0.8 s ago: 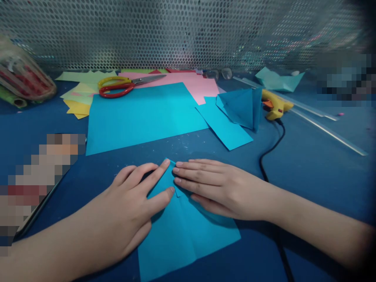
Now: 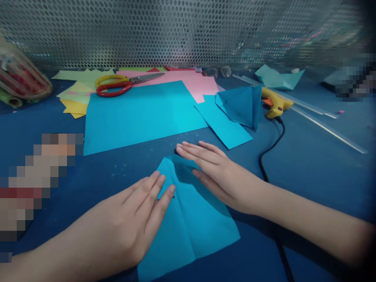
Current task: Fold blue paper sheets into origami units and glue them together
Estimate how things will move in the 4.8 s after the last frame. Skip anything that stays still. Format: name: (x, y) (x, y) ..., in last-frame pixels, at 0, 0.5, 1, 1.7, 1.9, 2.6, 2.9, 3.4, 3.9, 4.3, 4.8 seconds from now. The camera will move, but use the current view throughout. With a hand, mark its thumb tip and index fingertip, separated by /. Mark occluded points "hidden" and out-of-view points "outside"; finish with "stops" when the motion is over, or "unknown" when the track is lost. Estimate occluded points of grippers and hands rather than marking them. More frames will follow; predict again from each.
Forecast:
creased blue origami paper square: (183, 215) (183, 214) (184, 214) (183, 215) (184, 216) (184, 215) (184, 215) (184, 215) (184, 215) (184, 213) (181, 228)
left hand: (153, 216)/(172, 195) (160, 206)/(170, 190) (157, 205)/(167, 191) (156, 204)/(166, 191) (160, 206)/(166, 193) (157, 203)/(165, 193) (158, 204)/(167, 192) (160, 207)/(179, 188) (163, 209)/(180, 188) (164, 208)/(180, 187) (155, 209)/(169, 199)
right hand: (195, 169)/(173, 151) (195, 163)/(177, 152) (184, 187)/(167, 168) (186, 192)/(165, 172) (187, 192)/(166, 172) (187, 192)/(167, 170) (189, 193)/(167, 171) (186, 192)/(166, 170) (210, 194)/(184, 162) (193, 195)/(180, 171) (200, 185)/(184, 172)

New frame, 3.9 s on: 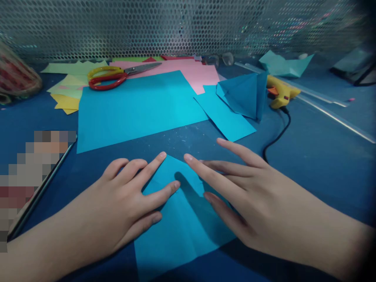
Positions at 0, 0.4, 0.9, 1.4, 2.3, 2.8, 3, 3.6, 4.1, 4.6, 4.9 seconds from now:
creased blue origami paper square: (182, 213) (182, 212) (179, 228) (177, 226) (178, 229) (178, 227) (178, 227) (178, 229) (177, 229) (179, 231) (179, 235)
left hand: (160, 208)/(179, 185) (161, 207)/(178, 184) (151, 209)/(167, 197) (159, 206)/(166, 191) (163, 212)/(170, 188) (155, 208)/(168, 190) (151, 213)/(166, 190) (160, 208)/(167, 186) (162, 204)/(169, 180) (159, 207)/(169, 179) (156, 213)/(166, 190)
right hand: (210, 191)/(182, 158) (192, 193)/(177, 167) (199, 182)/(181, 169) (197, 182)/(180, 180) (203, 191)/(176, 185) (203, 189)/(176, 185) (203, 189)/(177, 185) (201, 188)/(177, 184) (205, 189)/(176, 184) (218, 188)/(207, 199) (184, 193)/(201, 174)

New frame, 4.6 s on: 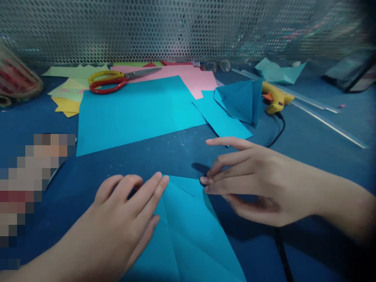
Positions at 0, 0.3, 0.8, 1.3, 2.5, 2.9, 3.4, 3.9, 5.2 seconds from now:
creased blue origami paper square: (177, 235) (177, 239) (175, 237) (175, 239) (185, 192) (175, 176) (170, 182) (164, 173) (163, 170)
left hand: (158, 211)/(168, 183) (155, 217)/(165, 194) (156, 222)/(160, 209) (154, 224)/(163, 205) (156, 221)/(153, 197) (150, 220)/(160, 207) (156, 234)/(180, 230) (144, 222)/(172, 212) (166, 246)/(179, 223)
right hand: (215, 192)/(205, 203) (183, 197)/(200, 178) (181, 210)/(172, 196) (181, 221)/(166, 212) (195, 229)/(192, 232) (212, 184)/(205, 193) (210, 176)/(200, 192) (208, 186)/(193, 191) (191, 179)/(204, 187)

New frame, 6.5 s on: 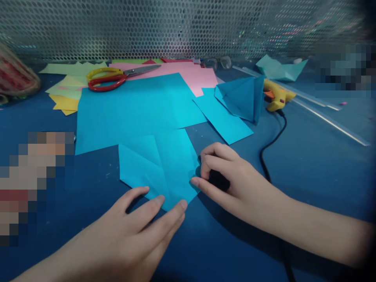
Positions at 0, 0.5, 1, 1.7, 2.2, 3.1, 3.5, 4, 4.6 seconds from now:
creased blue origami paper square: (162, 168) (162, 167) (162, 169) (162, 171) (162, 171) (169, 188) (169, 186) (169, 189) (174, 212)
left hand: (169, 243)/(181, 224) (177, 261)/(192, 236) (176, 265)/(191, 240) (173, 274)/(191, 242) (152, 239)/(176, 232) (178, 265)/(192, 248) (172, 269)/(199, 251) (164, 266)/(199, 253) (170, 281)/(207, 274)
right hand: (195, 174)/(206, 184) (195, 174)/(205, 184) (197, 202)/(191, 208) (221, 173)/(218, 190) (195, 193)/(188, 191) (182, 190)/(186, 181) (188, 163)/(188, 137) (191, 176)/(178, 143) (193, 184)/(172, 155)

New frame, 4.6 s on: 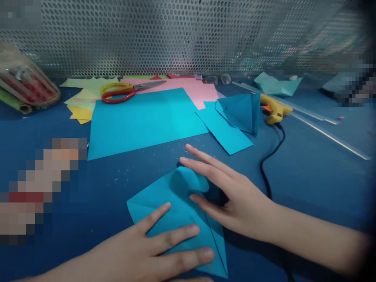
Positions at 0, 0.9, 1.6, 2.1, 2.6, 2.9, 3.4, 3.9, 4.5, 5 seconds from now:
creased blue origami paper square: (179, 217) (180, 217) (182, 221) (185, 223) (185, 222) (184, 222) (185, 222) stops
left hand: outside/(211, 281) (183, 277)/(208, 257) (158, 238)/(201, 239) (136, 262)/(201, 230) (142, 244)/(200, 232) (150, 258)/(197, 227) (163, 268)/(179, 203) (176, 261)/(171, 178) (175, 258)/(170, 183) (171, 261)/(168, 182)
right hand: (197, 190)/(179, 162) (194, 181)/(182, 162) (199, 203)/(186, 202) (200, 213)/(186, 204) (201, 211)/(186, 205) (203, 210)/(186, 204) (205, 206)/(188, 204) (199, 205)/(183, 199) (202, 207)/(184, 202) (202, 206)/(185, 204)

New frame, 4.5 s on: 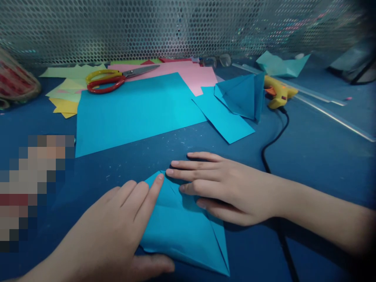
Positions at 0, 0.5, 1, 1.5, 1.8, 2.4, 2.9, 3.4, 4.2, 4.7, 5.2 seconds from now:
creased blue origami paper square: (182, 221) (182, 221) (181, 220) (182, 219) (182, 219) (180, 213) (182, 202) (178, 198) (175, 194) (174, 196) (168, 199)
left hand: (171, 255)/(164, 178) (168, 257)/(162, 177) (166, 258)/(161, 174) (169, 255)/(160, 173) (171, 256)/(164, 170) outside/(150, 182) (153, 207)/(175, 174) (139, 219)/(177, 187) (136, 199)/(146, 209) (140, 199)/(151, 192) (141, 191)/(149, 191)
right hand: (198, 203)/(179, 197) (198, 202)/(181, 199) (206, 197)/(210, 198) (212, 199)/(206, 191) (212, 198)/(201, 186) (196, 252)/(207, 241) (208, 261)/(207, 220) (224, 176)/(203, 181) (211, 161)/(201, 179) (214, 163)/(190, 173) (191, 176)/(191, 170)

